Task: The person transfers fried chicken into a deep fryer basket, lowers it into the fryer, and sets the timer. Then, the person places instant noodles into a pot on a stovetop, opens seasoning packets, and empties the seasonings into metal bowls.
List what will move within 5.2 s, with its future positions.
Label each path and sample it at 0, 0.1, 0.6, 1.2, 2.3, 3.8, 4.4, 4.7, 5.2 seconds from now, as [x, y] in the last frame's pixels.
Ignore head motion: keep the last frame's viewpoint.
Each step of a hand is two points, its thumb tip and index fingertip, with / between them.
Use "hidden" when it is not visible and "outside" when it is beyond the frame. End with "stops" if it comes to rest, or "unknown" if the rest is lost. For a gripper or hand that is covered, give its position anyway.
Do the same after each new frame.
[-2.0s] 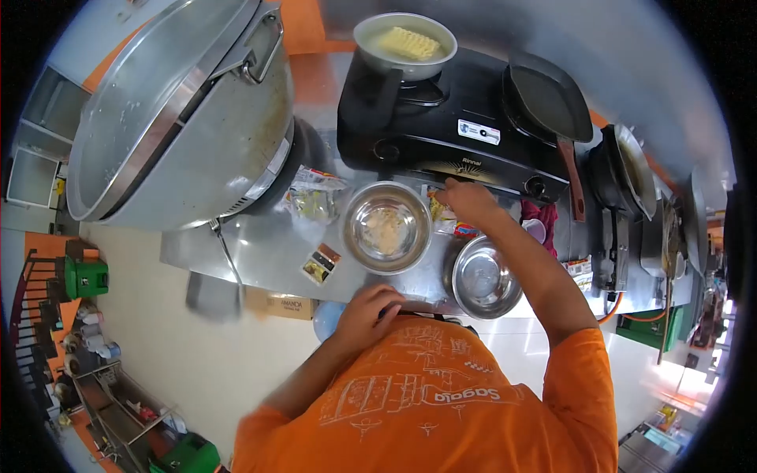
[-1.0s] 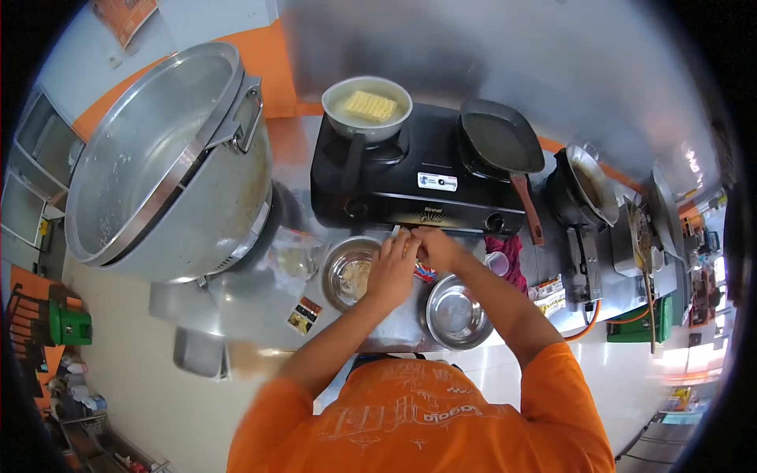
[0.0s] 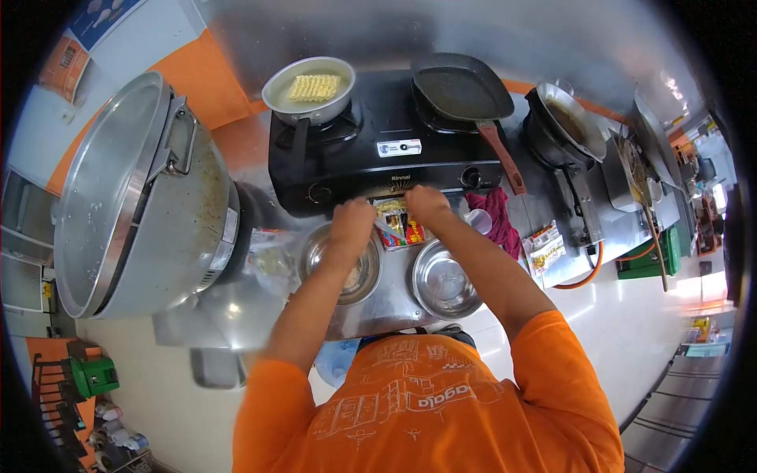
yellow and red instant noodle packet: [397, 225] [396, 226] [394, 233] [395, 239] [398, 240] [399, 229] stops
foil seasoning powder sachet: hidden hidden hidden hidden hidden [509, 303] [482, 331] [477, 312] [468, 287]
left hand: [367, 218]/[368, 219] [367, 216]/[369, 216] [365, 220]/[369, 219] [370, 225]/[373, 223] [387, 249]/[385, 237] [462, 307]/[460, 297] [484, 336]/[480, 332] [473, 321]/[474, 317] [467, 293]/[468, 291]
right hand: [414, 205]/[412, 201] [410, 209]/[409, 202] [402, 228]/[401, 214] [399, 233]/[401, 220] [401, 225]/[399, 213] [509, 293]/[506, 294] [492, 327]/[493, 325] [486, 316]/[486, 309] [471, 289]/[473, 288]

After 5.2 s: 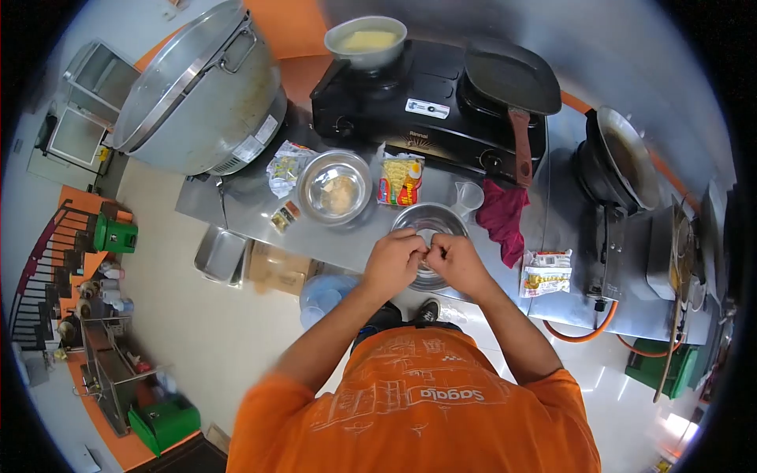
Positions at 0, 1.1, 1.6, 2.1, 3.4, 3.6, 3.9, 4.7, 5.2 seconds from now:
foil seasoning powder sachet: [426, 248] [424, 265] [416, 255] [435, 250] [438, 242] [438, 237] [437, 242] [423, 233] [400, 228]
left hand: [420, 253]/[421, 251] [429, 260]/[414, 264] [416, 243]/[408, 250] [431, 238]/[423, 221] [431, 239]/[431, 230] [429, 234]/[434, 219] [426, 241]/[432, 224] [418, 237]/[424, 219] [391, 241]/[396, 233]
right hand: [429, 253]/[433, 254] [443, 242]/[446, 239] [456, 238]/[457, 235] [448, 266]/[448, 254] [448, 243]/[448, 240] [451, 241]/[451, 236] [448, 247]/[449, 239] [442, 244]/[439, 240] [403, 239]/[413, 221]

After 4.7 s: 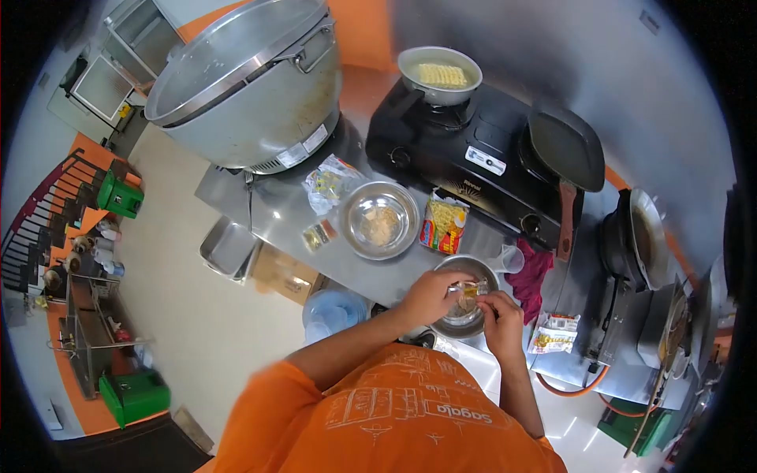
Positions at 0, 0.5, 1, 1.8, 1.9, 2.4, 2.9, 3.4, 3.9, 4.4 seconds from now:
foil seasoning powder sachet: [467, 290] [451, 284] [425, 272] [331, 171] [329, 176] hidden hidden hidden hidden hidden
clear oil and sauce sachet: hidden hidden hidden [486, 304] [491, 308] [476, 315] [480, 321] [476, 316] [474, 305] [485, 315]
left hand: [463, 292]/[471, 277] [441, 295]/[446, 287] [414, 267]/[422, 258] [341, 184]/[335, 167] [330, 180]/[325, 160] [473, 292]/[480, 275] [476, 313]/[485, 297] [468, 314]/[471, 309] [469, 298]/[467, 294] [483, 311]/[485, 305]
right hand: [483, 302]/[481, 298] [452, 294]/[465, 280] [433, 274]/[447, 254] [480, 306]/[487, 281] [485, 308]/[488, 286] [486, 302]/[492, 288] [491, 318]/[489, 311] [486, 316]/[486, 311] [478, 316]/[489, 306] [494, 318]/[496, 313]

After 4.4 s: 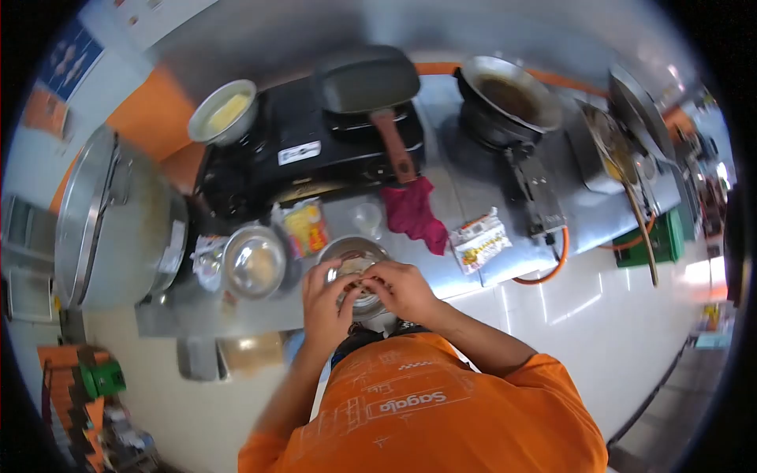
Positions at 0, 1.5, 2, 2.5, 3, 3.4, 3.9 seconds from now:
clear oil and sauce sachet: [358, 285] [344, 291] [353, 298] [359, 313] [362, 309] [349, 308] [354, 285]
left hand: [353, 284]/[350, 277] [344, 293]/[339, 290] [344, 284]/[344, 284] [360, 298]/[364, 297] [349, 289]/[359, 296] [337, 277]/[355, 281] [344, 287]/[343, 273]
right hand: [370, 281]/[370, 276] [349, 290]/[353, 286] [358, 270]/[359, 269] [357, 274]/[362, 279] [360, 278]/[366, 278] [351, 306]/[348, 292] [360, 282]/[359, 277]

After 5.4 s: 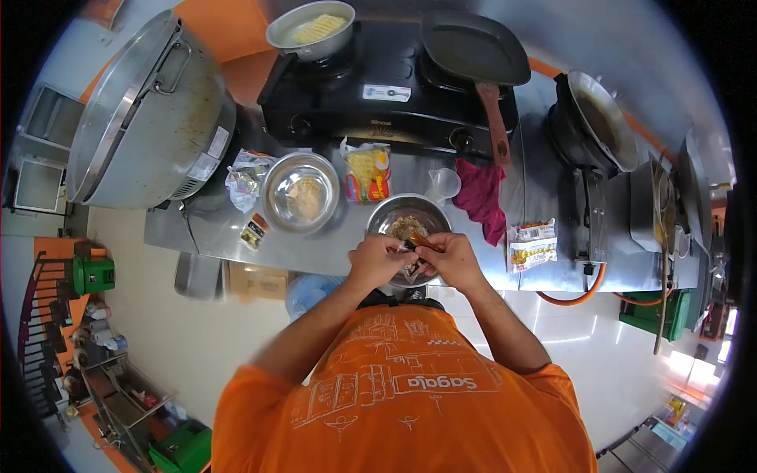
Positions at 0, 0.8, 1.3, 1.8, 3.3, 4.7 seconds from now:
clear oil and sauce sachet: [415, 244] [415, 247] [428, 241] [421, 246] [410, 246] [435, 243]
left hand: [414, 255]/[399, 250] [408, 258]/[401, 255] [396, 240]/[397, 227] [413, 239]/[413, 234] [405, 231]/[399, 229] [401, 228]/[395, 220]
right hand: [418, 248]/[417, 246] [419, 254]/[415, 246] [436, 245]/[434, 238] [425, 251]/[424, 241] [423, 238]/[423, 245] [443, 240]/[443, 243]

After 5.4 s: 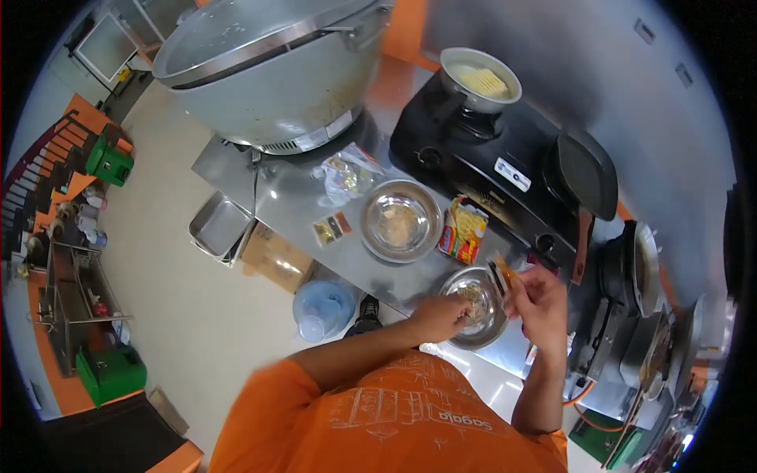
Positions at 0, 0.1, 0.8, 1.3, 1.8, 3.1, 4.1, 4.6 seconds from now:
clear oil and sauce sachet: [502, 276] [461, 235] [354, 172] stops
clear oil and sauce sachet: [331, 228] [331, 228] [331, 228] [331, 228] [331, 228] [334, 228] [363, 224] [378, 218]
dark red cloth: [538, 261] [538, 261] [538, 261] [546, 289] [556, 331] [544, 269] stops
left hand: [465, 318]/[467, 308] [466, 319]/[468, 310] [471, 320]/[478, 308] [520, 333]/[536, 317] [542, 317]/[543, 306] [326, 230]/[320, 216] [358, 211]/[360, 208] [375, 210]/[376, 206]
right hand: [509, 278]/[510, 280] [471, 235]/[474, 239] [436, 192]/[434, 175] [540, 304]/[546, 297] [554, 324]/[559, 314] [512, 281]/[530, 263] [372, 232]/[374, 222] [386, 216]/[393, 212]

